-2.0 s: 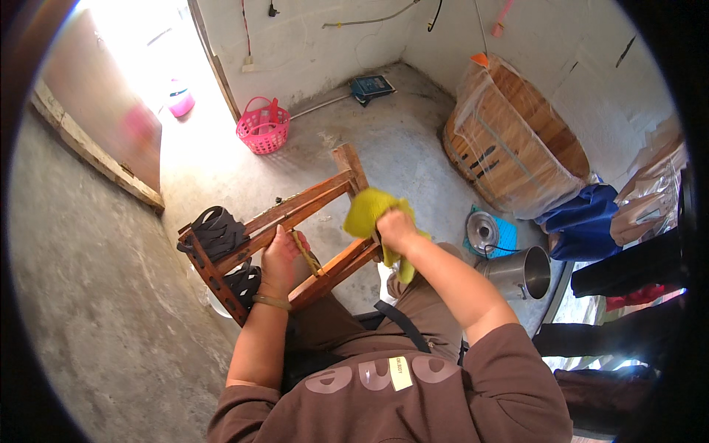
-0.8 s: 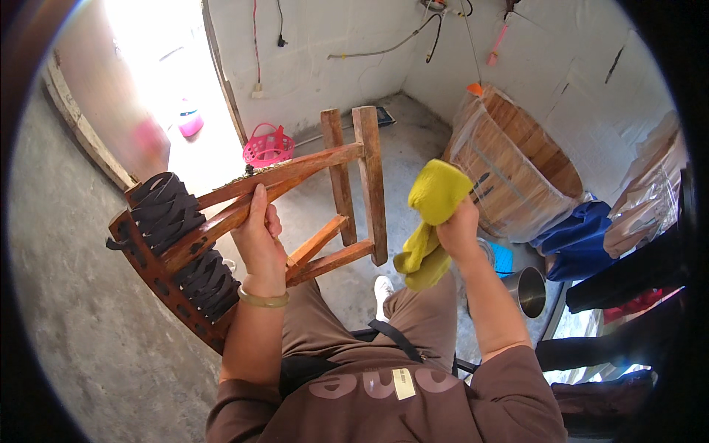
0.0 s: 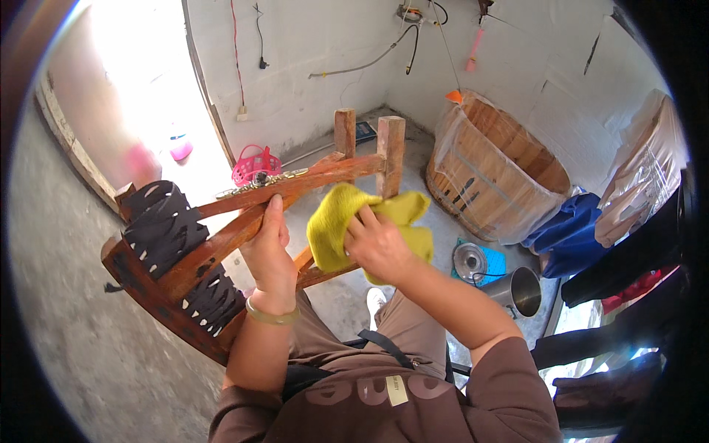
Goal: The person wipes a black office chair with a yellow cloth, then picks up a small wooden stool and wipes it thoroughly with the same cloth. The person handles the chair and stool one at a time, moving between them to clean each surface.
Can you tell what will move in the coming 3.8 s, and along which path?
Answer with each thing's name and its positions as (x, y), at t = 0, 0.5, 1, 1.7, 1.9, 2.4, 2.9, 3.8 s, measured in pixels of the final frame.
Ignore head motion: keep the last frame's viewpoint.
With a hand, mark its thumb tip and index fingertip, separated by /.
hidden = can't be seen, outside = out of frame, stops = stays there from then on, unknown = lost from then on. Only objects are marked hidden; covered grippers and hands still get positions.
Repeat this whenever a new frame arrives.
small wooden folding stool with black woven seat: (244, 227) (242, 224) (245, 226) (247, 226) (247, 224) (248, 225) (248, 223) (254, 215)
yellow cleaning cloth: (357, 224) (353, 225) (361, 197) (371, 199) (360, 233) (351, 242) (319, 279) (366, 300)
left hand: (274, 199)/(274, 207) (286, 199)/(279, 199) (289, 198)/(289, 203) (280, 201)/(281, 210) (279, 199)/(282, 212) (278, 205)/(278, 215) (268, 205)/(269, 226) (233, 200)/(245, 220)
right hand: (356, 246)/(354, 238) (343, 240)/(338, 229) (344, 217)/(341, 206) (360, 223)/(355, 209) (355, 256)/(348, 241) (353, 258)/(344, 246) (325, 294)/(315, 282) (374, 276)/(371, 260)

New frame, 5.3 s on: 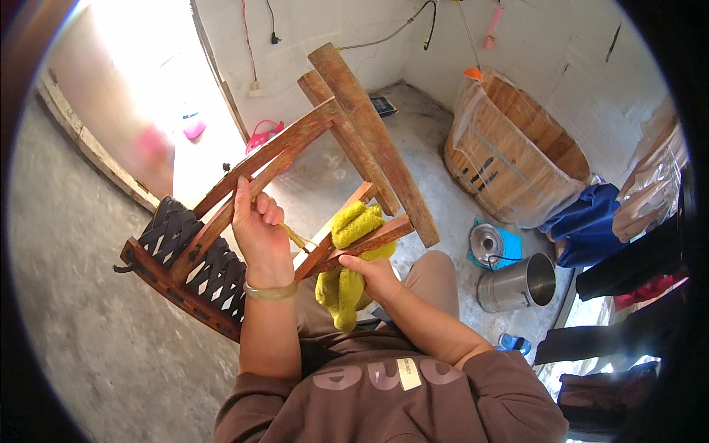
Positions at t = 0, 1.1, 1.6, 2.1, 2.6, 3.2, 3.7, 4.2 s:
small wooden folding stool with black woven seat: (271, 199) (276, 209) (280, 207) (283, 210) (277, 212) (274, 208) (284, 205) (282, 209)
yellow cleaning cloth: (350, 260) (348, 262) (353, 256) (362, 255) (366, 267) (377, 285) (383, 224) (406, 244)
left hand: (238, 181)/(251, 185) (241, 177)/(256, 186) (251, 177)/(265, 184) (256, 177)/(269, 189) (255, 176)/(266, 185) (244, 178)/(258, 184) (252, 178)/(262, 186) (255, 178)/(265, 187)
right hand: (343, 257)/(341, 239) (334, 278)/(334, 264) (341, 284)/(329, 248) (342, 294)/(329, 265) (355, 276)/(351, 254) (390, 257)/(385, 241) (360, 253)/(362, 232) (409, 226)/(415, 212)

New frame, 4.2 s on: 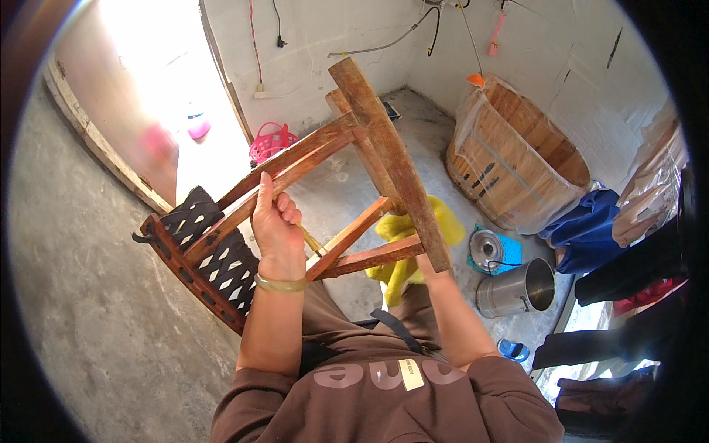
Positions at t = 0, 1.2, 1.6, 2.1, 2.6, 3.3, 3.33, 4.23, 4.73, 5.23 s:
small wooden folding stool with black woven seat: (288, 205) (284, 209) (283, 212) (284, 213) (284, 208) (277, 211) (277, 213) (286, 220) (301, 223) (310, 226)
yellow cleaning cloth: (408, 244) (344, 219) (351, 218) (366, 224) (352, 226) (448, 208) (451, 206) (462, 139) (422, 190) (430, 192)
left hand: (263, 174)/(272, 183) (266, 184)/(293, 171) (270, 187)/(294, 183) (289, 185)/(301, 192) (290, 187)/(302, 184) (299, 187)/(292, 182) (301, 187)/(293, 182) (325, 193)/(319, 192) (353, 207)/(345, 197) (366, 214)/(359, 207)
right hand: (412, 227)/(417, 213) (318, 218)/(315, 192) (327, 206)/(319, 182) (355, 192)/(358, 170) (371, 176)/(353, 171) (411, 218)/(423, 191) (412, 213)/(423, 185) (441, 141)/(443, 115) (400, 185)/(404, 185) (402, 181)/(404, 181)

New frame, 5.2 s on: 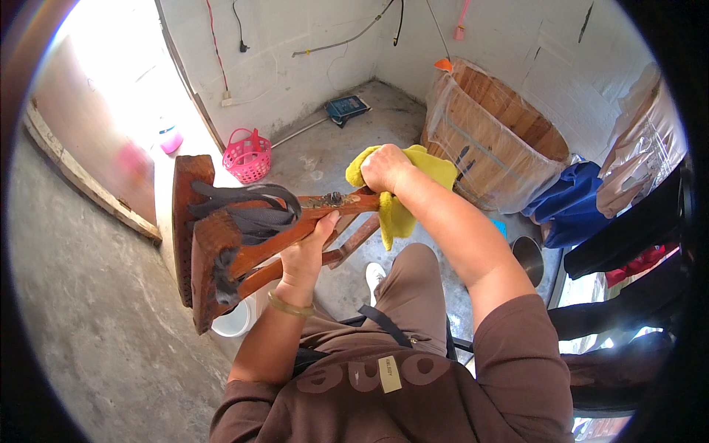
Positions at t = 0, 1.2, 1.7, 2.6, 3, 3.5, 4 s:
small wooden folding stool with black woven seat: (277, 233) (266, 230) (279, 230) (284, 236) (270, 230) (253, 230) (254, 232)
yellow cleaning cloth: (399, 183) (436, 178) (404, 192) (395, 179) (441, 146) (404, 204) (386, 229)
left hand: (332, 215)/(324, 208) (312, 205)/(303, 196) (329, 217)/(320, 205) (335, 217)/(327, 209) (314, 209)/(308, 202) (288, 200)/(283, 202) (289, 200)/(285, 207)
right hand: (369, 175)/(372, 175) (426, 157)/(428, 146) (379, 181)/(379, 179) (379, 165)/(381, 165) (445, 123)/(445, 122) (405, 213)/(405, 188) (349, 215)/(350, 208)

